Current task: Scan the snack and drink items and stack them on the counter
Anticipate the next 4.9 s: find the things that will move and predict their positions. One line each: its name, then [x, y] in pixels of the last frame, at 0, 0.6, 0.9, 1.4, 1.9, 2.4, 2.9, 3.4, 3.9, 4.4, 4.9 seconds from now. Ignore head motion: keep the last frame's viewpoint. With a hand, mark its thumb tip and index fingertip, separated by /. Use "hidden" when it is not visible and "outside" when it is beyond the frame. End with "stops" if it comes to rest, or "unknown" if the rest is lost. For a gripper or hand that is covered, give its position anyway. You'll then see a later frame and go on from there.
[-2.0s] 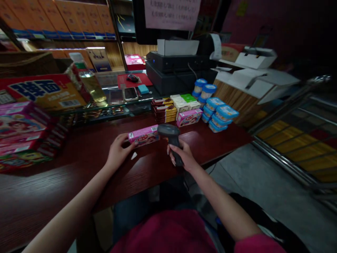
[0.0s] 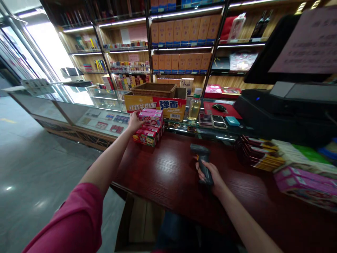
black barcode scanner: [202, 162] [219, 169] [226, 172] [243, 180] outside outside [227, 171] [203, 162] [213, 162] [253, 184] [256, 186]
pink snack box: [150, 118] [192, 146] [199, 154] [209, 157] [326, 209] outside [330, 203] stops
pink snack box: [152, 112] [152, 112] [152, 112] [152, 112] [152, 112] [152, 112] [152, 112] [152, 116] [174, 120] [211, 156] [212, 158]
left hand: [145, 122]/[140, 113] [179, 148]/[180, 141] [185, 154]/[186, 149] [195, 160]/[191, 151] [288, 198]/[284, 186] [314, 203]/[295, 182] [175, 134]/[174, 126] [150, 117]/[145, 108] [167, 124]/[162, 116] [199, 159]/[202, 153] [200, 161]/[202, 154]
right hand: [201, 160]/[196, 160] [217, 169]/[213, 167] [224, 173]/[219, 172] [241, 182]/[237, 180] outside outside [225, 172]/[220, 171] [201, 161]/[197, 162] [211, 162]/[207, 161] [250, 187]/[243, 182] [253, 188]/[245, 184]

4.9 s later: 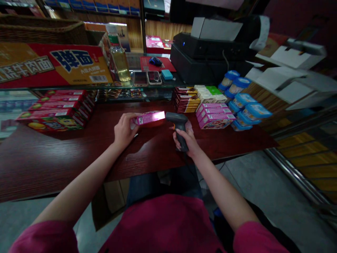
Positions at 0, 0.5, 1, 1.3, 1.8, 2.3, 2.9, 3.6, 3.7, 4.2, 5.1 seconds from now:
black barcode scanner: [179, 127] [233, 128] [257, 137] [215, 126] [126, 121] [103, 122] [146, 124] [159, 118] [160, 118] [192, 126] [244, 136]
pink snack box: [150, 117] [193, 129] [221, 127] stops
red snack box: [51, 122] [51, 122] [51, 122] [51, 122] [51, 122] [69, 122] [110, 116] [132, 111] [133, 110] [150, 120] [227, 96]
left hand: [138, 125]/[137, 117] [182, 132]/[180, 122] [210, 132]/[207, 119] [192, 129]/[187, 116] [60, 122]/[19, 117] [60, 130]/[39, 125] [99, 125]/[93, 117] [119, 120]/[117, 111] [120, 120]/[117, 111] [141, 126]/[134, 118] [214, 101]/[209, 90]
right hand: [176, 130]/[174, 129] [229, 132]/[225, 131] [250, 138]/[245, 136] [210, 130]/[208, 132] [123, 121]/[122, 123] [98, 122]/[102, 124] [142, 124]/[143, 124] [155, 118]/[154, 119] [156, 118]/[155, 119] [188, 129]/[188, 128] [240, 137]/[235, 135]

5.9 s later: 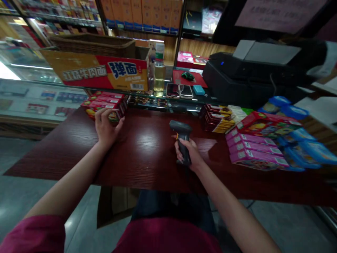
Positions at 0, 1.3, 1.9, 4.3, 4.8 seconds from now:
black barcode scanner: [182, 138] [165, 133] [170, 134] [169, 124] [142, 118]
red snack box: [100, 110] [134, 119] [135, 119] [266, 128] [266, 128]
red snack box: [105, 100] [105, 100] [105, 100] [105, 100] [113, 108]
left hand: [124, 120]/[114, 111] [121, 125]/[119, 116] [124, 128]/[119, 118] [105, 110]/[82, 104] [106, 113]/[97, 106]
right hand: [179, 139]/[176, 138] [160, 134]/[163, 134] [166, 135]/[167, 135] [166, 124]/[163, 124] [139, 116]/[136, 118]

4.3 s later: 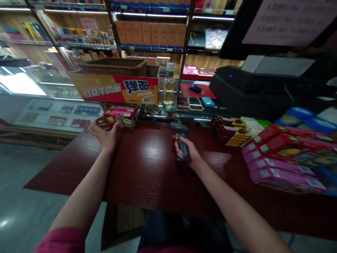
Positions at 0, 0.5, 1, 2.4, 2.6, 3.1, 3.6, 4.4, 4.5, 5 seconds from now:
black barcode scanner: [181, 138] [154, 132] [161, 134] outside outside outside outside [175, 147] [169, 143] [170, 141]
red snack box: [119, 119] [125, 121] [130, 120] [278, 151] [311, 163] [298, 157] [300, 160] stops
red snack box: [123, 110] [123, 110] [123, 110] [123, 110] [123, 110] [123, 110] [123, 110] [123, 110] [120, 114] [132, 117]
left hand: [119, 123]/[99, 118] [119, 125]/[111, 119] [122, 128]/[119, 120] [264, 164]/[256, 146] [293, 171]/[288, 153] [295, 165]/[282, 144] [284, 165]/[275, 142] [115, 120]/[97, 115] [117, 119]/[101, 112] [127, 123]/[123, 116]
right hand: [179, 138]/[175, 138] [152, 130]/[148, 131] [155, 134]/[158, 131] outside outside outside outside [169, 148]/[168, 147] [164, 145]/[163, 144] [165, 143]/[166, 142]

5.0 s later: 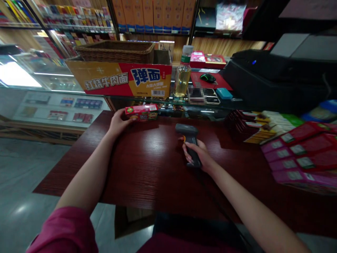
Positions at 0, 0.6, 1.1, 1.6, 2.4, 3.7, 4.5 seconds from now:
black barcode scanner: [189, 141] [201, 138] [209, 142] outside outside [237, 144] [288, 140]
red snack box: [142, 112] [168, 124] [170, 124] [238, 179] [317, 191] [322, 196] [322, 196]
yellow and brown chocolate bar: [246, 115] [246, 115] [246, 115] [246, 115] [246, 115] [246, 115] [242, 127]
left hand: [135, 119]/[130, 111] [155, 130]/[157, 122] [162, 131]/[158, 123] [231, 187]/[221, 167] [313, 203]/[309, 183] [208, 150]/[205, 148] [231, 131]/[237, 128]
right hand: [185, 143]/[183, 140] [196, 139]/[195, 139] [205, 142]/[202, 140] outside/[336, 218] outside [236, 144]/[228, 143] [281, 142]/[272, 139]

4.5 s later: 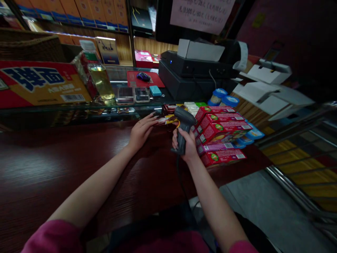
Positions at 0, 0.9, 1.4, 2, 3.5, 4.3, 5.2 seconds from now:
black barcode scanner: [184, 125] [152, 147] [151, 150] [150, 149] [181, 129] [152, 146] [154, 149]
yellow and brown chocolate bar: [166, 119] [136, 131] [99, 141] [67, 138] [47, 130] stops
yellow and brown chocolate bar: [171, 108] [171, 108] [171, 108] [171, 108] [179, 109] [135, 135] [42, 164]
left hand: [153, 126]/[158, 122] [123, 134]/[125, 131] [72, 150]/[85, 141] [72, 150]/[74, 140] [171, 125]/[175, 121] [126, 133]/[128, 131] [10, 178]/[26, 163]
right hand: [178, 129]/[178, 127] [145, 150]/[148, 148] [142, 152]/[148, 151] [141, 152]/[149, 155] [175, 128]/[177, 128] [145, 150]/[148, 149] [145, 152]/[148, 149]

